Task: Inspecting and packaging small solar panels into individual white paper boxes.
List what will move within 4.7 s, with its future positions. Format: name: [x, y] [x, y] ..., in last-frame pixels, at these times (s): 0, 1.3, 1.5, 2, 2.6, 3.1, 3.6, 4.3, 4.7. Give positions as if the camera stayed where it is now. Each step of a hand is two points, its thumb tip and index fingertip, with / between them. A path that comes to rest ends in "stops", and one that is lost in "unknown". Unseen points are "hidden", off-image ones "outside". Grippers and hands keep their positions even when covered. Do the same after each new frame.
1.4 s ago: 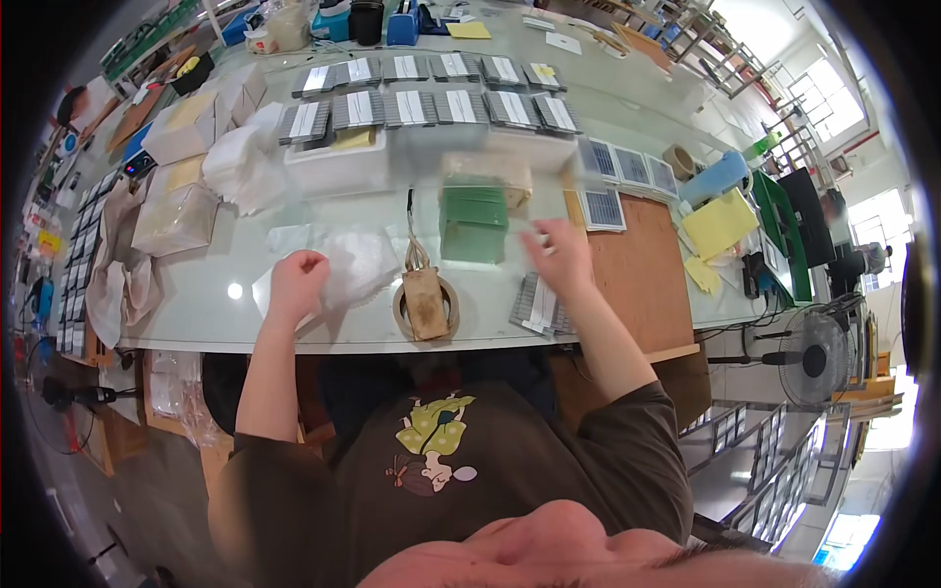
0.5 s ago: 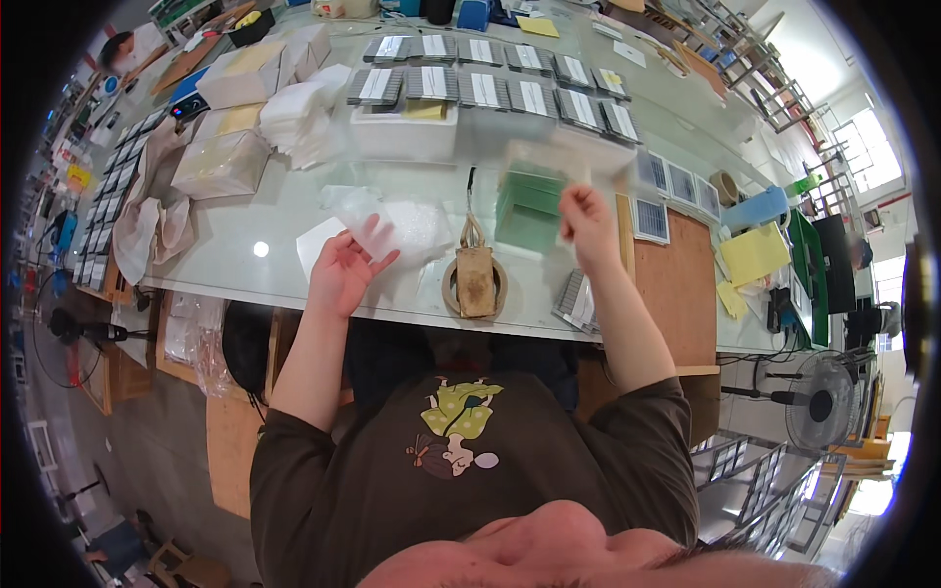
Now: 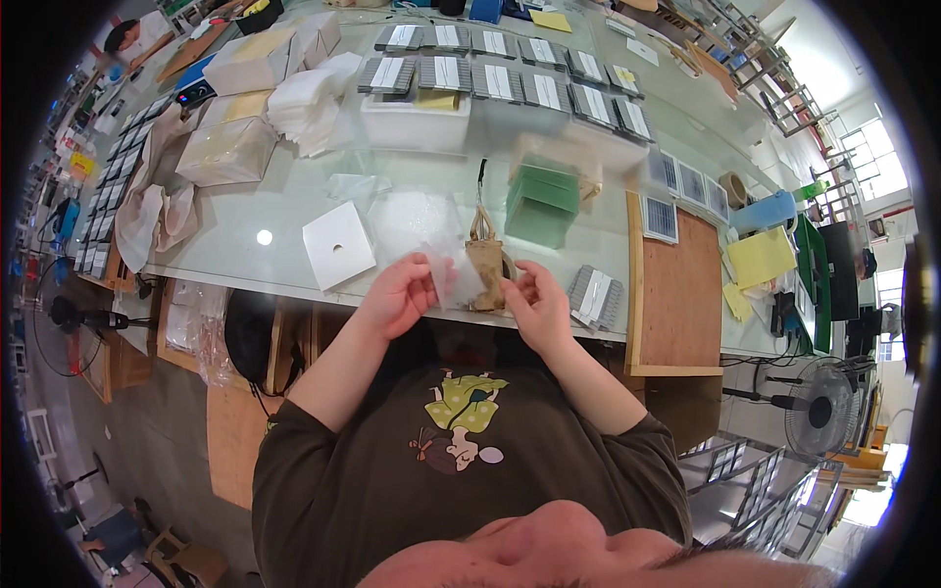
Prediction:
small blue solar cell panel: [594, 297] [594, 297] [593, 298] [595, 298] [484, 262] [489, 278] stops
translucent square film: [453, 275] [480, 277] [479, 278] [484, 278] hidden hidden hidden hidden hidden
left hand: [420, 265]/[436, 260] [465, 280]/[447, 272] [464, 317]/[465, 299] [451, 316]/[460, 309] stops
right hand: [506, 285]/[518, 260] [538, 285]/[555, 262] [589, 299]/[605, 273] [609, 285]/[614, 271] [492, 243]/[489, 233] [496, 260]/[494, 249] [516, 244]/[514, 232] [525, 258]/[516, 249] [526, 258]/[516, 248]

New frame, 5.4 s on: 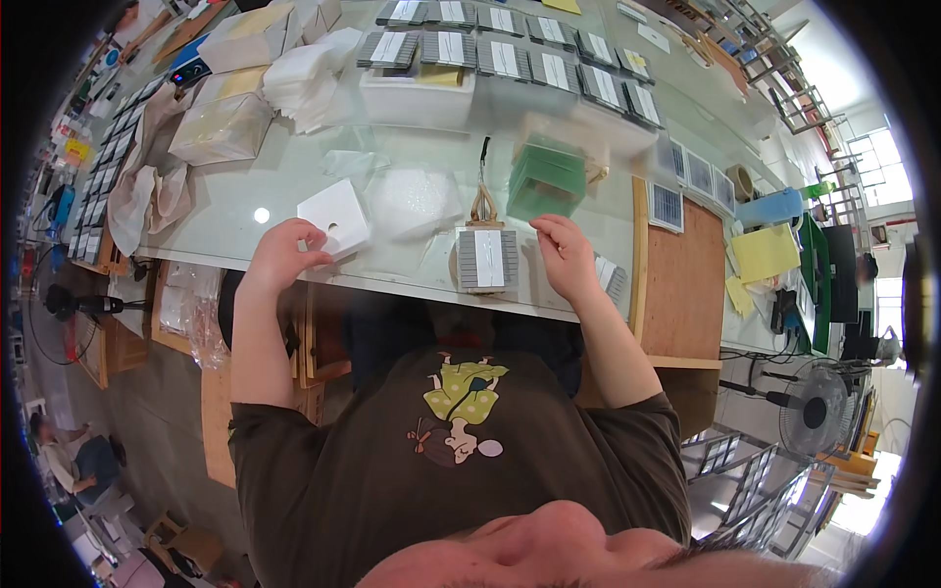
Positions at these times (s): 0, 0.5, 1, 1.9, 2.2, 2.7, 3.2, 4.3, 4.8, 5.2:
white square backing sheet with hole: [332, 219] [377, 180] [487, 250] [489, 257] hidden hidden hidden hidden hidden hidden
left hand: [323, 258]/[315, 242] [367, 234]/[368, 219] [469, 266]/[449, 277] [458, 277]/[469, 268] [467, 243]/[470, 230] [438, 244]/[426, 247] [450, 287]/[457, 297] [438, 257]/[440, 263] [440, 253]/[443, 262] [442, 272]/[448, 283]
right hand: [542, 236]/[534, 227] [517, 245]/[508, 237] [512, 265]/[516, 250] [526, 300]/[517, 275] [527, 279]/[530, 258] [521, 279]/[530, 257] [512, 275]/[523, 252] [513, 276]/[524, 247] [513, 276]/[524, 247] [527, 269]/[530, 251]

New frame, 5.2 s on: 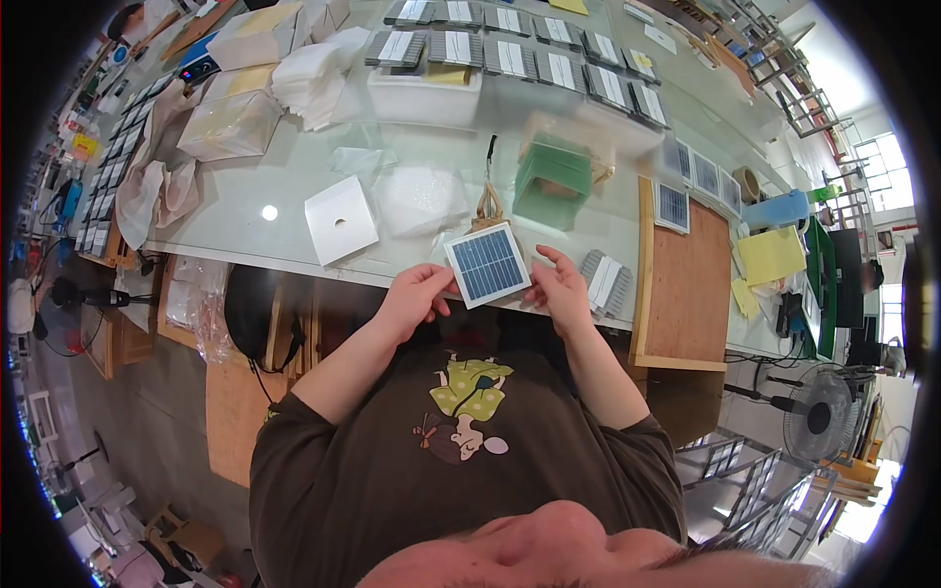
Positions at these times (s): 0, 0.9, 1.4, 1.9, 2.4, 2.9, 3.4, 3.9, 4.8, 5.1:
small blue solar cell panel: [487, 265] [487, 263] [493, 262] [624, 254] [673, 208] stops
translucent square film: hidden hidden hidden [422, 196] [422, 196] [392, 213] [356, 220] [375, 218] [437, 237] [500, 243]
clear square glass pane: hidden hidden hidden [555, 167] [555, 167] [559, 167] [561, 168] [586, 204] [493, 256] hidden
left hand: [447, 270]/[453, 281] [462, 293]/[466, 302] [466, 285]/[463, 298] [413, 238]/[404, 203] [413, 246]/[406, 219] [376, 224]/[375, 227] [349, 214]/[353, 212] [362, 217]/[361, 213] [429, 225]/[435, 215] [479, 247]/[478, 217]
right hand: [531, 267]/[535, 250] [519, 271]/[529, 249] [520, 273]/[532, 255] [649, 271]/[645, 267] [685, 215]/[692, 215] [573, 187]/[579, 174] [593, 183]/[590, 177] [615, 196]/[612, 194] [521, 269]/[537, 238] [524, 251]/[534, 226]

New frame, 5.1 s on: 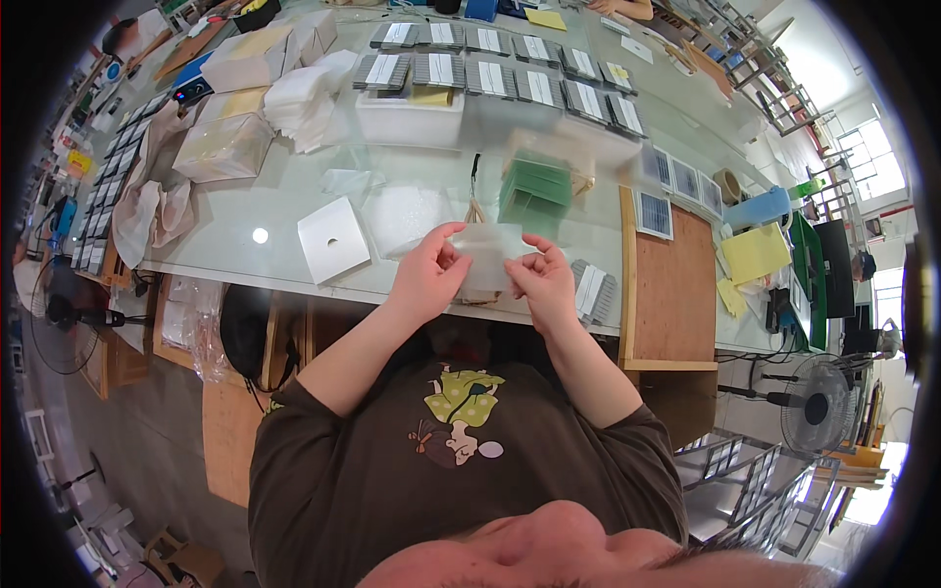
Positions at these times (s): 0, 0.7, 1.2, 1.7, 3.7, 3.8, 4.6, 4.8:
small blue solar cell panel: [590, 290] [590, 290] [583, 290] [586, 289] [481, 270] stops
left hand: [467, 260]/[464, 232] [463, 280]/[440, 240] [454, 309]/[456, 296] [451, 305]/[454, 295] [447, 307]/[456, 300] [447, 307]/[456, 300] [323, 278]/[319, 257] [304, 242]/[304, 236]
right hand: [510, 262]/[519, 238] [498, 275]/[516, 248] [584, 289]/[603, 257] [598, 278]/[604, 263] unknown

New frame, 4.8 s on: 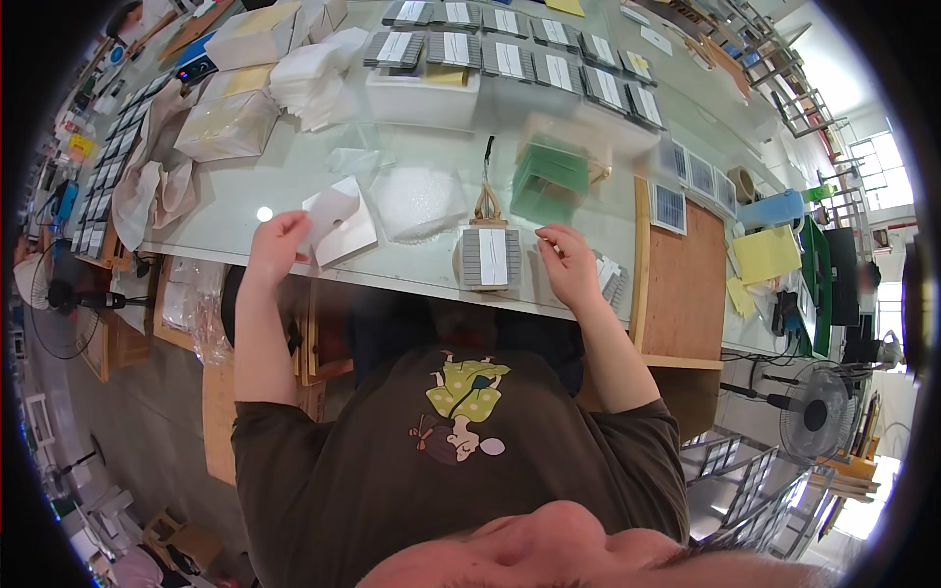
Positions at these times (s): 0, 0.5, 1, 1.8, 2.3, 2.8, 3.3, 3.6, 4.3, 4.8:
white square backing sheet with hole: [329, 213] [491, 238] [493, 254] [492, 257] hidden hidden hidden hidden hidden hidden
left hand: [308, 224]/[307, 218] [469, 256]/[456, 240] [472, 268]/[451, 277] [469, 281]/[472, 271] [474, 238]/[454, 215] [441, 247]/[438, 255] [447, 265]/[450, 274] [449, 267]/[450, 275] [453, 282]/[454, 291] [453, 286]/[453, 295]
right hand: [542, 244]/[540, 233] [512, 258]/[509, 245] [511, 274]/[524, 246] [534, 290]/[518, 275] [515, 267]/[534, 234] [519, 270]/[535, 244] [514, 273]/[527, 247] stops

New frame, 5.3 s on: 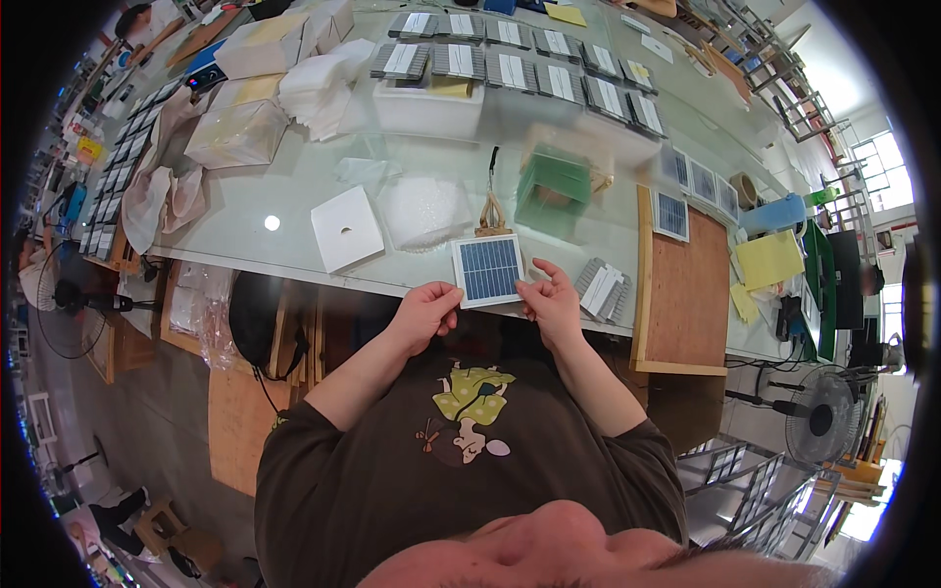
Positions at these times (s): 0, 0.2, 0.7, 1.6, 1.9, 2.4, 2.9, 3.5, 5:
small blue solar cell panel: [488, 269] [491, 270] [488, 273] [494, 284] [493, 283] [494, 279] [499, 272] [508, 278] [732, 323]
left hand: [460, 291]/[460, 300] [460, 290]/[460, 299] [459, 290]/[458, 298] [460, 297]/[457, 303] [461, 296]/[457, 304] [462, 296]/[458, 304] [468, 289]/[460, 299] [471, 298]/[473, 310] [507, 430]/[525, 427]
right hand: [519, 285]/[532, 264] [519, 285]/[533, 269] [521, 285]/[533, 271] [531, 260]/[531, 235] [528, 259]/[532, 233] [534, 269]/[535, 267] [516, 283]/[521, 300] [522, 292]/[524, 305] [546, 408]/[548, 402]

